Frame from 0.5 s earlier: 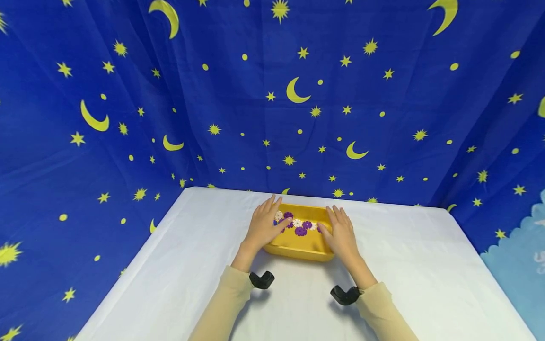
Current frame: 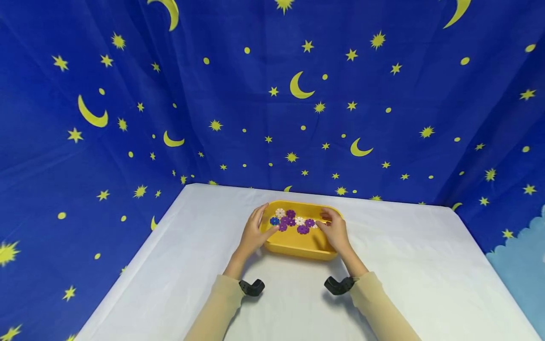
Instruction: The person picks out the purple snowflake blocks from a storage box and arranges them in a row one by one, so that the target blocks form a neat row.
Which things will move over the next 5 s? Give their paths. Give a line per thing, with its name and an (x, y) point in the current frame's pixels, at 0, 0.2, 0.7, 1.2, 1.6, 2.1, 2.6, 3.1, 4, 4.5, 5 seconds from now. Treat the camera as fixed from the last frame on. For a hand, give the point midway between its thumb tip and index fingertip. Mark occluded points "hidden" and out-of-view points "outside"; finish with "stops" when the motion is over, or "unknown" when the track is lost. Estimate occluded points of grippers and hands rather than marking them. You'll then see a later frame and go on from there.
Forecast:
purple snowflake block: hidden hidden hidden (319, 225) (316, 225) (310, 221) (310, 218) (312, 215) (336, 215) (344, 215) (351, 222)
right hand: (318, 216) (320, 217) (318, 220) (317, 225) (315, 226) (310, 222) (308, 217) (310, 213) (334, 213) (343, 213) (349, 221)

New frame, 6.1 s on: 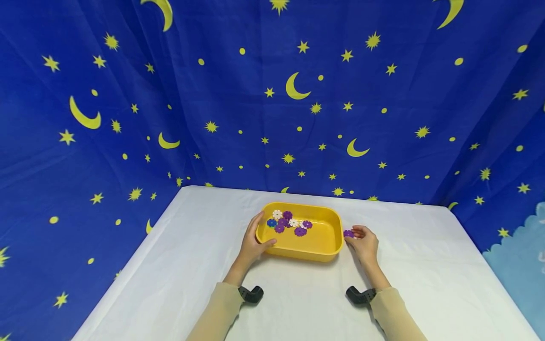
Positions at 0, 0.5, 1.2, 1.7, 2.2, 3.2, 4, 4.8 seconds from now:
right hand: (347, 233) (349, 232) (340, 215) (323, 213) (311, 212) (303, 221) (301, 223) (298, 226)

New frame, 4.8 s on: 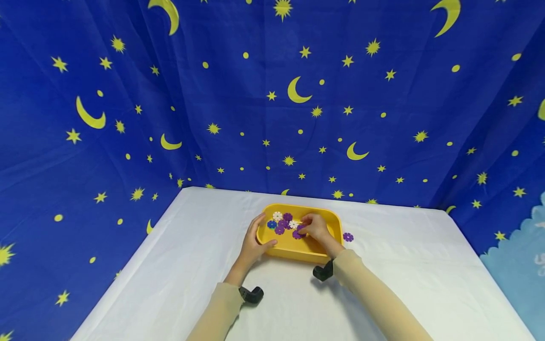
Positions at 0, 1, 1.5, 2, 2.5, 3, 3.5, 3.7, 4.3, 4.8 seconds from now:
purple snowflake block: (301, 227) (304, 219) (307, 214) (315, 215) (324, 218) (337, 219) (347, 221) (350, 224) (357, 228) (361, 231)
right hand: (298, 227) (300, 219) (304, 214) (311, 215) (322, 217) (336, 217) (346, 220) (348, 223) (356, 227) (359, 230)

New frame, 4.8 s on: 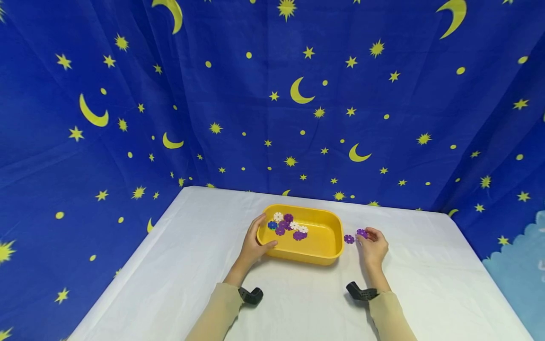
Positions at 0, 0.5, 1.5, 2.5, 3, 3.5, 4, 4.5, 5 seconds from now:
right hand: (360, 232) (360, 235) (362, 233) (358, 226) (348, 222) (335, 216) (320, 212) (307, 215) (302, 227)

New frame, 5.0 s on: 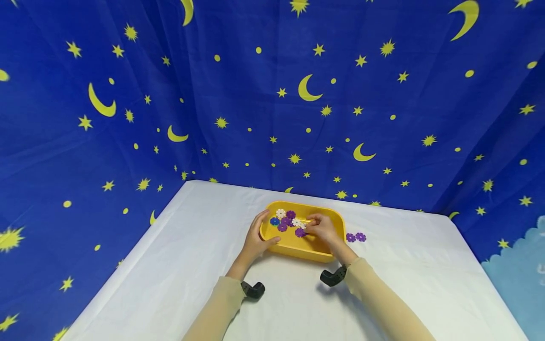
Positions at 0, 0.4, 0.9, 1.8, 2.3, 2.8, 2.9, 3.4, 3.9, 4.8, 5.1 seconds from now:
purple snowflake block: (301, 232) (301, 232) (301, 231) (300, 232) (302, 227) (303, 224) (303, 223) (307, 219) (313, 218) (331, 218) (342, 218)
right hand: (305, 225) (305, 229) (301, 229) (300, 231) (301, 224) (302, 222) (302, 221) (306, 218) (312, 217) (331, 217) (343, 216)

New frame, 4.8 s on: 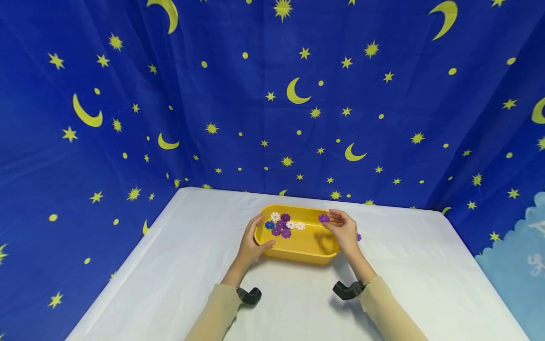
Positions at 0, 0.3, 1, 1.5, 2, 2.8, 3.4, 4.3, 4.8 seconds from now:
purple snowflake block: (324, 219) (335, 218) (352, 223) (360, 226) (366, 230) (367, 235) (366, 237) (365, 238) hidden
right hand: (325, 218) (336, 217) (352, 222) (361, 226) (366, 229) (367, 234) (369, 235) (366, 229) (357, 223)

